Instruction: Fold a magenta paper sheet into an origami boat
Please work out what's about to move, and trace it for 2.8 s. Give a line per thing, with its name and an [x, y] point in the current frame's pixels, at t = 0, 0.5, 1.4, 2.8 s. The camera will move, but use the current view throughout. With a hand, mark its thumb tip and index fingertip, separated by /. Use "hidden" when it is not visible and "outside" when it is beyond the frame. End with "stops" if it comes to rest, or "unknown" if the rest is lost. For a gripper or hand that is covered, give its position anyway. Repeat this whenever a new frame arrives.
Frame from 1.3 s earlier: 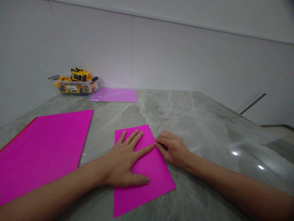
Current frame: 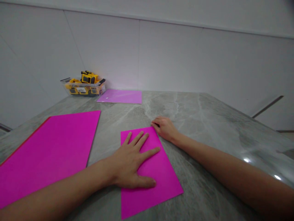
folded magenta paper sheet: [146, 165] [148, 154] [162, 139] [165, 139]
left hand: [155, 188]/[161, 149] [135, 143]/[134, 144] [156, 179]/[166, 167] [149, 183]/[166, 167]
right hand: [152, 124]/[152, 129] [150, 138]/[154, 129] [150, 143]/[151, 147] [144, 128]/[145, 132]

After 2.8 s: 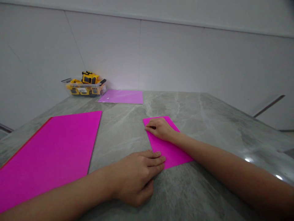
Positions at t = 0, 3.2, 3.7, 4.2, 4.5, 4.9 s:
folded magenta paper sheet: [166, 139] [163, 136] [163, 136] [163, 136] [152, 146] [150, 145]

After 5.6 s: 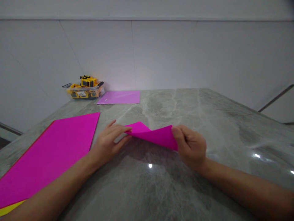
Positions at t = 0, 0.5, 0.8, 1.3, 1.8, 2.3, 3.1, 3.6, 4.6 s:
folded magenta paper sheet: [151, 134] [149, 162] [163, 188] [154, 179] [147, 164] [149, 157] [158, 171] [163, 156] [170, 179]
left hand: [129, 138]/[131, 131] [129, 136]/[126, 141] [139, 149]/[139, 155] [129, 146]/[129, 150] [120, 135]/[119, 140] [122, 132]/[121, 137] [126, 143]/[124, 147] [115, 130]/[114, 134] [141, 153]/[142, 157]
right hand: [173, 127]/[171, 139] [162, 132]/[157, 129] [150, 146]/[148, 150] [156, 141]/[156, 146] [165, 134]/[166, 141] [171, 122]/[165, 133] [165, 134]/[165, 140] [172, 128]/[172, 132] [151, 145]/[150, 149]

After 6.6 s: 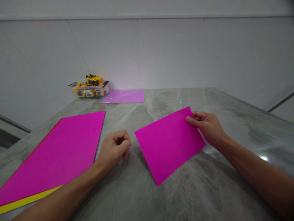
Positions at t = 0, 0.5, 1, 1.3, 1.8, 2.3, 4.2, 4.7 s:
folded magenta paper sheet: [170, 142] [167, 169] [163, 144] [163, 147] [159, 149] [163, 153] [168, 163] [163, 163]
left hand: [129, 144]/[129, 147] [148, 158]/[150, 167] [135, 134]/[136, 144] [124, 127]/[115, 146] [144, 162]/[154, 148] [142, 167]/[157, 153] [154, 176]/[167, 155] [144, 164]/[155, 144]
right hand: [184, 119]/[184, 119] [172, 129]/[173, 132] [180, 121]/[182, 125] [179, 123]/[180, 126] [174, 129]/[176, 132] [185, 118]/[170, 122] [165, 142]/[157, 127] [157, 160]/[153, 133]

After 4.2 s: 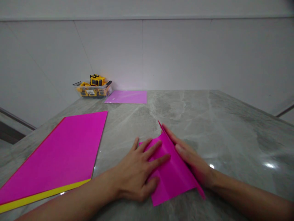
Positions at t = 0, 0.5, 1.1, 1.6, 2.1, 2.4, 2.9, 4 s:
folded magenta paper sheet: [171, 169] [166, 168] [164, 167] [163, 167] [171, 167] stops
left hand: [156, 182]/[170, 160] [145, 169]/[158, 148] [150, 167]/[143, 139] [150, 165]/[150, 160] [150, 174]/[159, 169] [148, 174]/[160, 169] [149, 173]/[164, 170] [147, 171]/[161, 168]
right hand: [169, 146]/[160, 130] [160, 165]/[155, 136] [157, 166]/[150, 142] [156, 167]/[149, 143] [163, 164]/[158, 142] [163, 165]/[155, 143] stops

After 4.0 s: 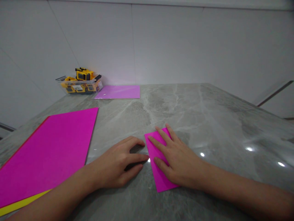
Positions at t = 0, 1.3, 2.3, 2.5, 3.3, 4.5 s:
folded magenta paper sheet: [164, 158] [164, 158] [164, 142] [163, 142] [167, 154] [152, 146]
left hand: [140, 165]/[154, 161] [160, 177]/[155, 150] [160, 171]/[153, 149] [158, 171]/[153, 147] [156, 165]/[162, 151] [140, 147]/[139, 128]
right hand: [156, 158]/[149, 137] [155, 158]/[147, 140] [151, 121]/[153, 111] [150, 118]/[152, 110] [147, 128]/[146, 116] [161, 133]/[164, 140]

